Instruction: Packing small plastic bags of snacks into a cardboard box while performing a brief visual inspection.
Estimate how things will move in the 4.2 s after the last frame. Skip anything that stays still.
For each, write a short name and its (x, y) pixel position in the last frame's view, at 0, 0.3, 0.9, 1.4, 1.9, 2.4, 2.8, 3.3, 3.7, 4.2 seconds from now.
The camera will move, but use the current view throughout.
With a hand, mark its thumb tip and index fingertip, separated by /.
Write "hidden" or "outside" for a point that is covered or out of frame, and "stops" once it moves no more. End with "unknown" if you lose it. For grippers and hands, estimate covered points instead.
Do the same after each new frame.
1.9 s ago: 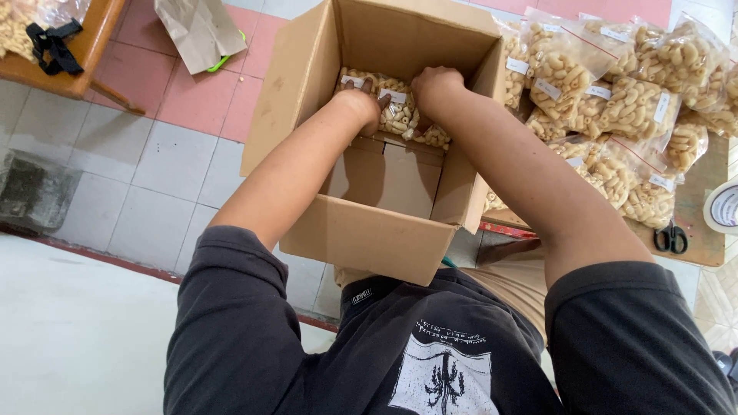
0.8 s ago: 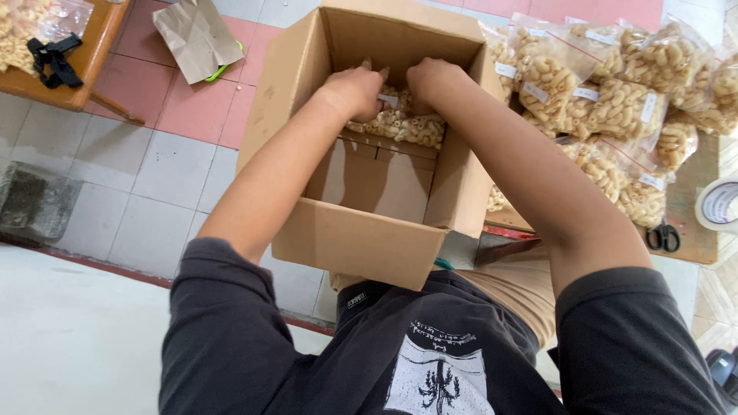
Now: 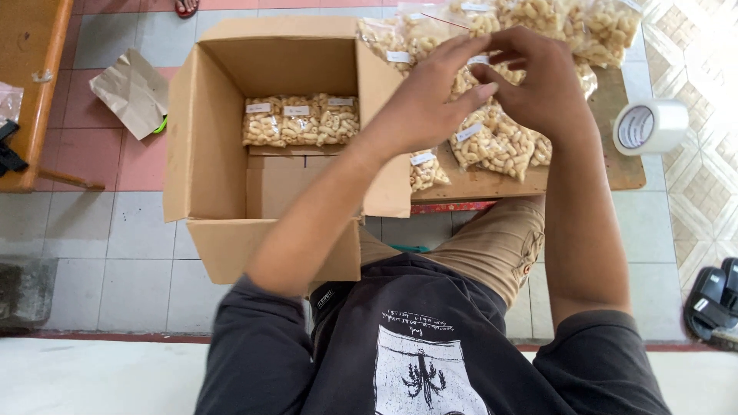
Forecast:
labeled clear bag of macaroni snacks: (494, 141) (502, 146) (487, 122) (516, 119) (514, 127) (510, 122) (515, 123) (523, 141) (516, 146) (511, 145)
left hand: (495, 88)/(491, 36) (533, 104)/(527, 85) (484, 124)/(449, 122) (509, 124)/(504, 119) (522, 152)/(507, 121) (509, 136)/(502, 110) (521, 159)/(509, 117) (518, 147)/(516, 129) (504, 136)/(510, 134) (514, 146)/(516, 142)
right hand: (475, 70)/(480, 46) (506, 128)/(503, 101) (482, 150)/(517, 111) (532, 127)/(529, 104) (532, 134)/(531, 130) (502, 161)/(520, 126) (540, 146)/(540, 125) (549, 130)/(546, 141) (526, 136)/(528, 142) (527, 131)/(539, 125)

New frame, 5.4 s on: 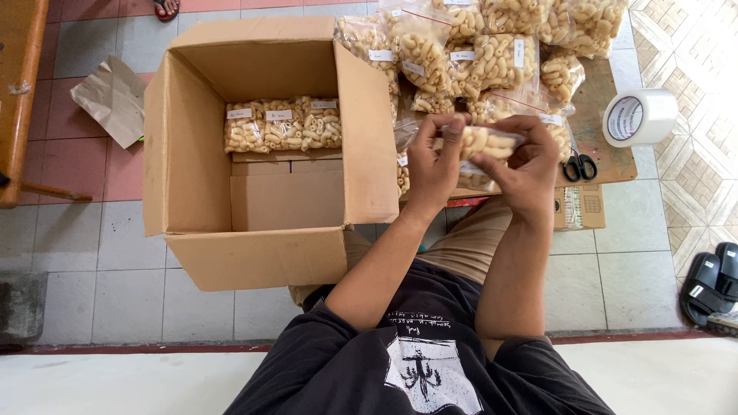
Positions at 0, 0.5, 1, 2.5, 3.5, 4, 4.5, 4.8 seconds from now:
labeled clear bag of macaroni snacks: (482, 144) (495, 137) (502, 138) (474, 136) (479, 137) (467, 133) (278, 134) (206, 148)
left hand: (458, 120)/(464, 127) (492, 146)/(475, 127) (506, 149)/(488, 123) (464, 122)/(453, 117) (471, 124)/(456, 109) (465, 124)/(439, 97) (271, 124)/(239, 86) (195, 130)/(167, 105)
right hand: (470, 157)/(498, 124) (525, 129)/(530, 110) (536, 124)/(542, 107) (510, 113)/(497, 116) (521, 116)/(518, 104) (527, 113)/(525, 77) (299, 139)/(294, 84) (209, 143)/(222, 127)

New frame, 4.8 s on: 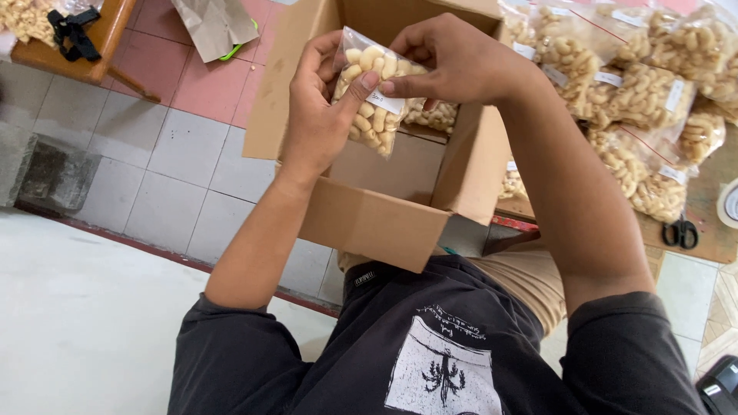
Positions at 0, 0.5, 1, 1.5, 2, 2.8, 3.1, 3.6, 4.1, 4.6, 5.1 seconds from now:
labeled clear bag of macaroni snacks: (372, 95) (355, 111) (354, 135) (353, 128) (351, 130) (350, 130) (365, 135) stops
labeled clear bag of macaroni snacks: (619, 158) (619, 158) (619, 158) (619, 158) (619, 158) (619, 158) (619, 158) (619, 158) (638, 174) (637, 169) (623, 162)
left hand: (379, 74)/(353, 39) (333, 134)/(341, 70) (344, 135)/(339, 80) (343, 133)/(338, 79) (342, 132)/(337, 83) (329, 126)/(342, 74) (368, 116)/(387, 72) (607, 188)/(626, 140) (618, 194)/(609, 162) (600, 211)/(642, 190) (575, 190)/(603, 186)
right hand: (378, 90)/(386, 78) (353, 107)/(370, 88) (354, 121)/(363, 105) (367, 143)/(360, 93) (364, 130)/(360, 95) (350, 129)/(371, 103) (392, 112)/(405, 85) (671, 112)/(682, 104) (628, 194)/(651, 186) (631, 181)/(645, 180) (614, 179)/(629, 170)

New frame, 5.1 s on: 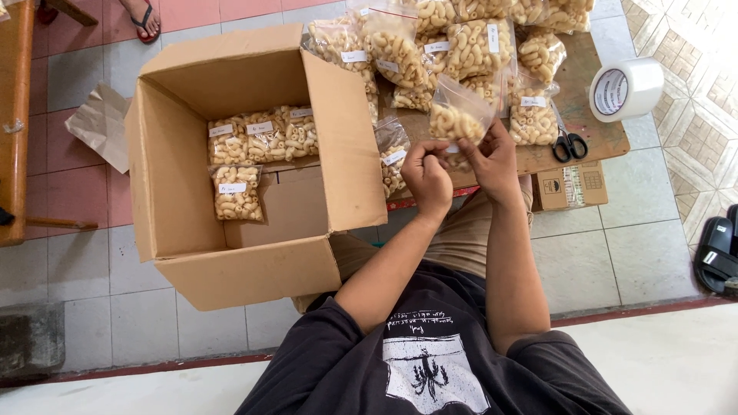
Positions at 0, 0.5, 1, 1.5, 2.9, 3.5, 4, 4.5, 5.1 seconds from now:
labeled clear bag of macaroni snacks: (459, 119) (474, 144) (481, 143) (490, 139) (485, 142) (479, 161) (494, 153) (504, 154) (495, 154)
left hand: (433, 160)/(449, 147) (472, 146)/(454, 133) (480, 148)/(460, 120) (484, 150)/(480, 134) (486, 149)/(469, 125) (481, 145)/(459, 118) (492, 152)/(477, 139) (505, 166)/(486, 144) (504, 162)/(486, 139)
right hand: (460, 136)/(471, 122) (466, 157)/(483, 122) (479, 144)/(490, 126) (492, 141)/(500, 140) (530, 137)/(536, 141) (477, 173)/(494, 132) (507, 139)/(527, 122) (555, 125)/(549, 127) (526, 132)/(522, 131)

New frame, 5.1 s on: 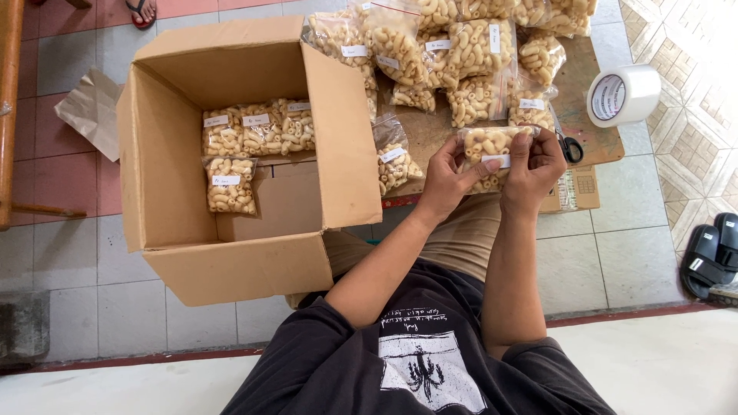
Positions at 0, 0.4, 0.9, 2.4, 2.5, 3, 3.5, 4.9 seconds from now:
labeled clear bag of macaroni snacks: (494, 156) (487, 156) (488, 154) (478, 148) (473, 144) (422, 131) (235, 146) (263, 181)
left hand: (502, 163)/(486, 140) (491, 152)/(480, 142) (490, 147)/(480, 132) (479, 137)/(459, 122) (474, 133)/(454, 117) (416, 138)/(399, 110) (214, 134)/(199, 125) (224, 216)/(241, 195)
right hand: (525, 134)/(521, 133) (520, 128)/(514, 128) (528, 125)/(515, 137) (507, 127)/(511, 112) (500, 125)/(504, 110) (448, 124)/(454, 85) (229, 159)/(228, 112) (264, 200)/(267, 158)

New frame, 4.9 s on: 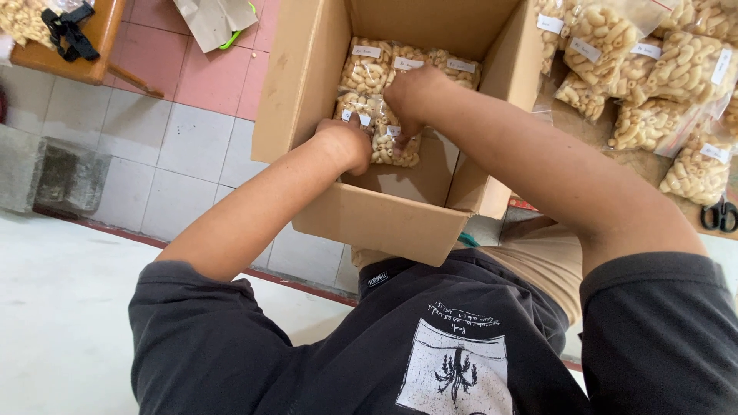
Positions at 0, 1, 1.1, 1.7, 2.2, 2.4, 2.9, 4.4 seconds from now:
labeled clear bag of macaroni snacks: (395, 136) (398, 131) (399, 132) (400, 134) (412, 142) stops
labeled clear bag of macaroni snacks: (700, 171) (700, 171) (700, 171) (700, 171) (700, 171) (700, 171) (700, 171) (617, 180)
left hand: (353, 160)/(367, 142) (349, 153)/(372, 153) (351, 152)/(372, 135) (365, 128)/(366, 108) (470, 116)/(467, 57) (575, 142)/(569, 74) (672, 216)/(664, 176) (652, 220)/(647, 193)
right hand: (397, 158)/(411, 114) (394, 146)/(390, 95) (394, 147)/(391, 95) (389, 127)/(395, 90) (458, 130)/(467, 79) (583, 135)/(616, 81) (680, 176)/(698, 162) (671, 185)/(685, 177)

